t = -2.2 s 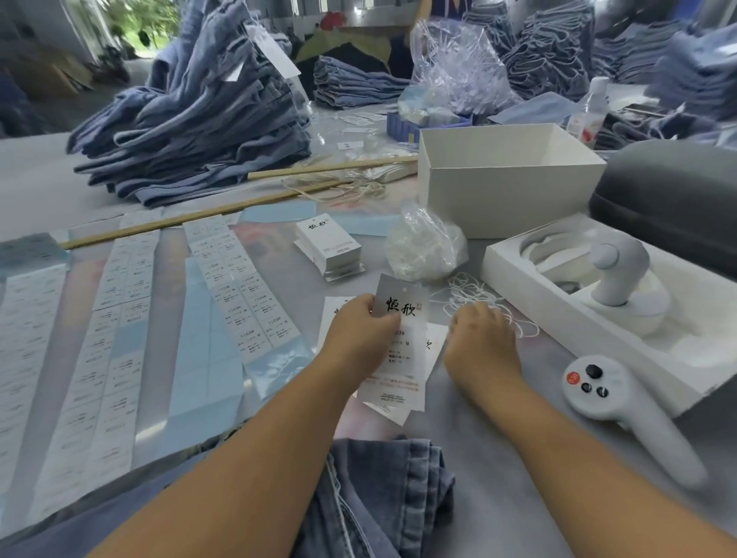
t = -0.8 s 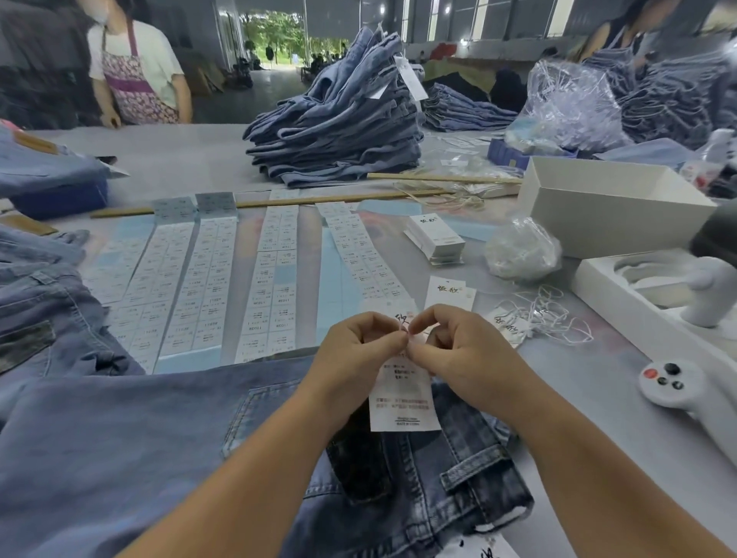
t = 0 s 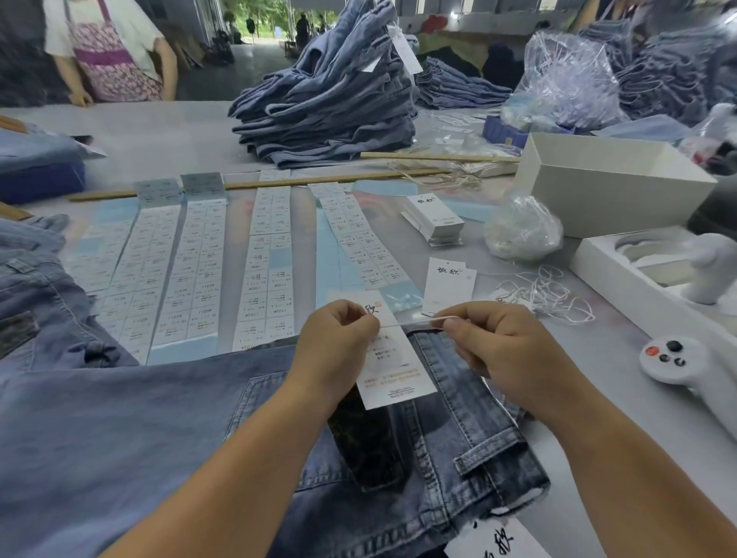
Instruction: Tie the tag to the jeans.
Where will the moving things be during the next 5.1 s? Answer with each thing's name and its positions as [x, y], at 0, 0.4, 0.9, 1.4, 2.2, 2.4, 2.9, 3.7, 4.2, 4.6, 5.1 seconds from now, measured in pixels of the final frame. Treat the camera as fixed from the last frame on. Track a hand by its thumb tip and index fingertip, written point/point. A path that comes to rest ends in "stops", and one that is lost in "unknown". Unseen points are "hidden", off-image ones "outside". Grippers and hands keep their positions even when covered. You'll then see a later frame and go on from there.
white printed hang tag: [386, 354] [410, 365] [446, 372] [452, 399] [453, 384] [440, 366] [455, 377] [504, 442] [497, 496] [511, 518] [508, 530]
white tag string: [415, 323] [438, 321] [451, 330] [440, 320] [447, 332] [456, 344] [469, 307] [500, 342] [481, 400] [482, 413] [474, 410]
left hand: [370, 323]/[377, 329] [399, 326]/[391, 338] [451, 329]/[450, 337] [452, 345]/[459, 345] [462, 357]/[445, 350] [447, 342]/[438, 335] [448, 359]/[432, 316] [466, 388]/[481, 384] [428, 383]/[447, 378] [472, 418]/[451, 426] [478, 402]/[461, 431]
right hand: [444, 319]/[431, 331] [471, 307]/[448, 319] [454, 308]/[457, 319] [442, 323]/[435, 326] [461, 329]/[463, 349] [460, 341]/[464, 357] [478, 304]/[471, 322] [511, 340]/[507, 367] [494, 400]/[505, 430] [489, 409]/[506, 442] [475, 403]/[488, 434]

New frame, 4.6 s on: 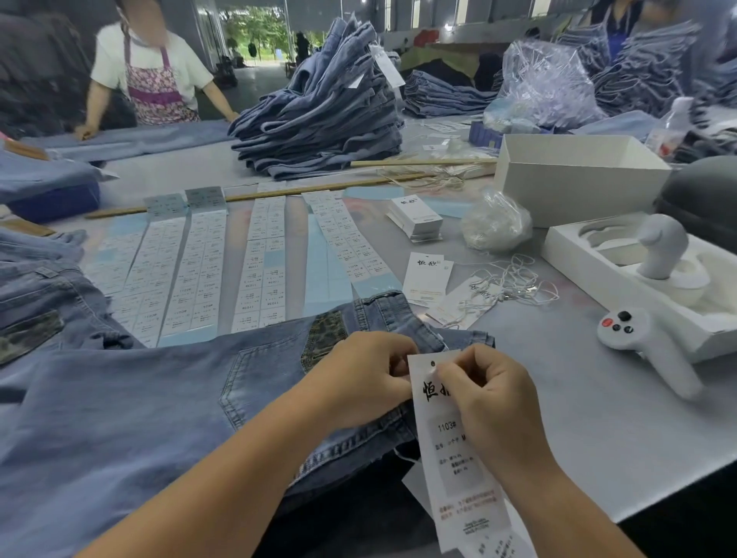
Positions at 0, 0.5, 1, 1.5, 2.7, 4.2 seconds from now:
white printed hang tag: [455, 451] [449, 457] [450, 465] [447, 468] [453, 460] [469, 457]
left hand: [425, 373]/[408, 381] [425, 356]/[408, 377] [422, 364]/[407, 378] [427, 373]/[403, 379] [420, 362]/[410, 383] [425, 356]/[418, 369]
right hand: [440, 366]/[451, 389] [425, 359]/[434, 382] [427, 365]/[419, 346] [435, 368]/[431, 356] [458, 363]/[451, 370] [447, 366]/[454, 367]

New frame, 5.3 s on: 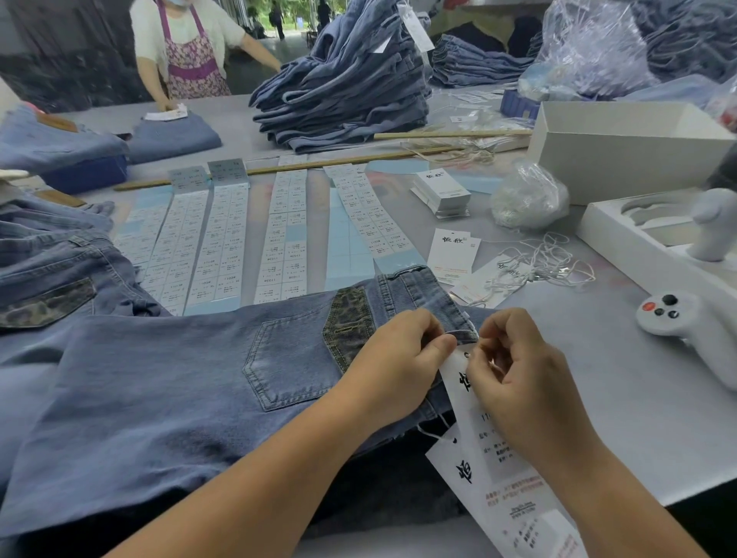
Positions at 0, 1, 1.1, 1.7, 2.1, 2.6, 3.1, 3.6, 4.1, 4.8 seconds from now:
white printed hang tag: [493, 449] [523, 452] [524, 451] [525, 453] [500, 450] [478, 437] [478, 437] [478, 442] [491, 435] [511, 466]
white tag string: [463, 336] [460, 351] [460, 350] [465, 341] [470, 356] [469, 350] [472, 342] [466, 343] [473, 327] [476, 353]
left hand: [454, 333]/[445, 349] [459, 343]/[448, 355] [458, 343]/[447, 356] [460, 327]/[438, 355] [472, 367]/[465, 358] [453, 346]/[469, 356] [450, 335]/[478, 354] [468, 342]/[467, 352] [470, 322]/[468, 335] [471, 346]/[471, 356]
right hand: [472, 354]/[482, 343] [468, 365]/[447, 368] [467, 364]/[448, 365] [469, 362]/[469, 367] [484, 357]/[475, 362] [480, 358]/[477, 356] [475, 348]/[480, 362] [468, 352]/[463, 357] [481, 338]/[467, 345] [474, 357]/[476, 375]

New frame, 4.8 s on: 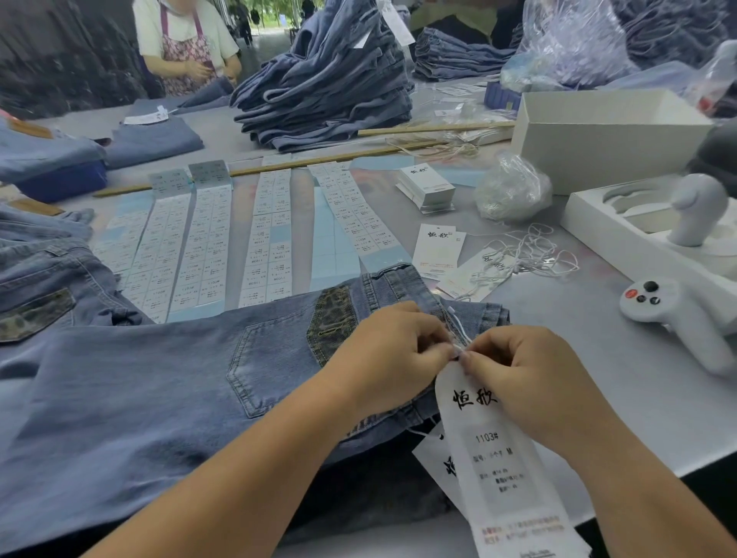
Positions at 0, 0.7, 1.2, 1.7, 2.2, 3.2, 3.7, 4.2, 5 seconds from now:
white printed hang tag: [495, 460] [483, 463] [485, 460] [470, 445] [456, 439] [447, 412] [447, 428] [452, 434] [462, 442]
white tag string: [458, 349] [447, 342] [435, 339] [428, 330] [459, 342] [441, 330] [444, 340] [438, 311] [448, 320]
left hand: [453, 342]/[454, 351] [424, 334]/[444, 341] [430, 330]/[436, 342] [401, 303]/[402, 311] [431, 320]/[440, 333] [412, 309]/[423, 321] [434, 315]/[437, 318] [428, 307]/[435, 305] [449, 322]/[450, 328]
right hand: [457, 353]/[459, 371] [449, 347]/[448, 370] [436, 350]/[430, 351] [473, 366]/[461, 366] [459, 357]/[437, 338] [461, 335]/[449, 336] [443, 354]/[419, 334] [440, 312]/[436, 331] [454, 319]/[460, 344]

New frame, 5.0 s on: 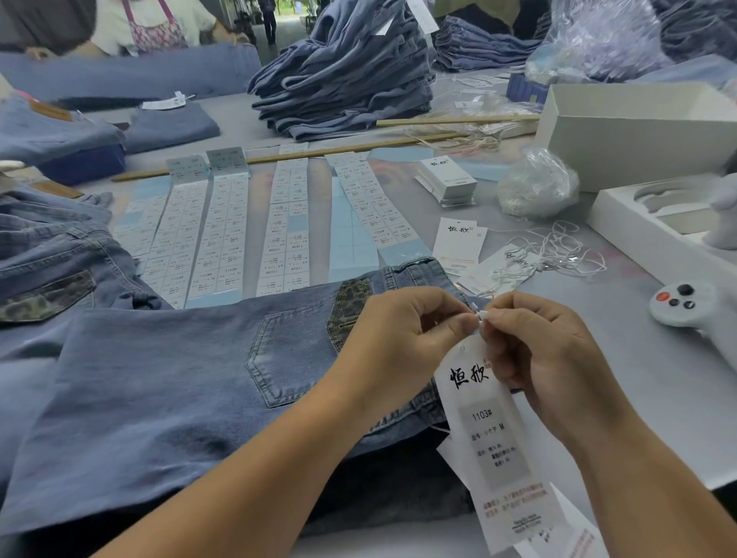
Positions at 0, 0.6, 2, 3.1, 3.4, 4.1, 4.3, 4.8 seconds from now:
white printed hang tag: [493, 443] [503, 442] [506, 443] [511, 443] [511, 446] [499, 445] [475, 427] [505, 442]
white tag string: [480, 316] [480, 323] [469, 314] [466, 325] [470, 327] [456, 322] [462, 313] [454, 341]
left hand: [481, 318]/[483, 325] [480, 324]/[482, 335] [475, 317]/[471, 324] [462, 322]/[460, 334] [472, 327]/[467, 336] [470, 357]/[454, 347] [437, 347]/[441, 331] [456, 358]/[447, 341]
right hand: [486, 316]/[493, 342] [484, 328]/[495, 345] [475, 318]/[461, 337] [471, 321]/[467, 340] [473, 326]/[475, 350] [478, 313]/[481, 344] [473, 307]/[481, 328] [449, 359]/[436, 332]

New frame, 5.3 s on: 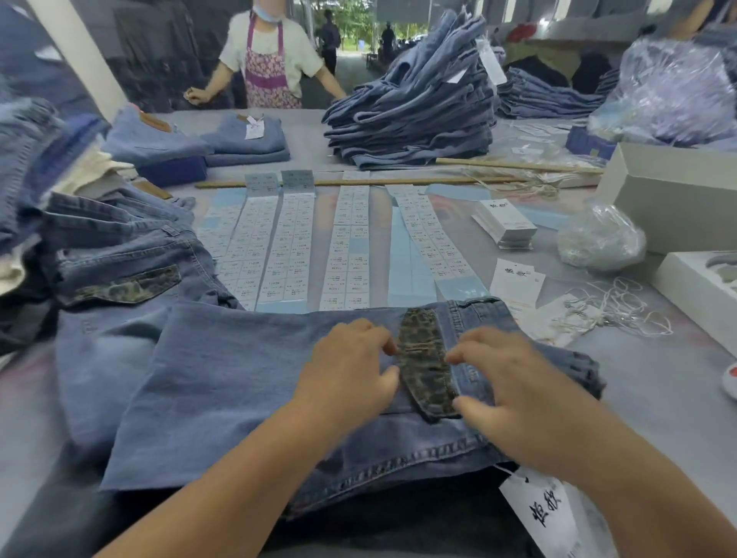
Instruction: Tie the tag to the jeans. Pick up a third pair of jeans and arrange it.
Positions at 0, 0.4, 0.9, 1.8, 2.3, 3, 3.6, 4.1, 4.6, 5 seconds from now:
blue jeans with leopard pocket flap: [328, 397] [312, 384] [161, 386] stops
blue jeans with leopard pocket flap: [129, 305] [129, 305] [120, 327] [69, 270] [96, 204] [392, 327] [400, 342] [373, 376] [374, 393] [331, 384]
left hand: [399, 358]/[396, 346] [232, 342]/[233, 335] [109, 333]/[76, 364] outside/[37, 195] outside/[6, 121] [327, 266]/[359, 246] [323, 294]/[292, 286] [363, 372]/[354, 327] [268, 406]/[242, 385] [136, 335]/[156, 312]
right hand: [446, 392]/[434, 365] [328, 399]/[330, 378] [124, 331]/[154, 322] [84, 178]/[88, 199] [124, 132]/[150, 45] [488, 261]/[488, 251] [530, 290]/[639, 236] [452, 330]/[513, 300] [463, 371]/[450, 290] [224, 363]/[195, 283]

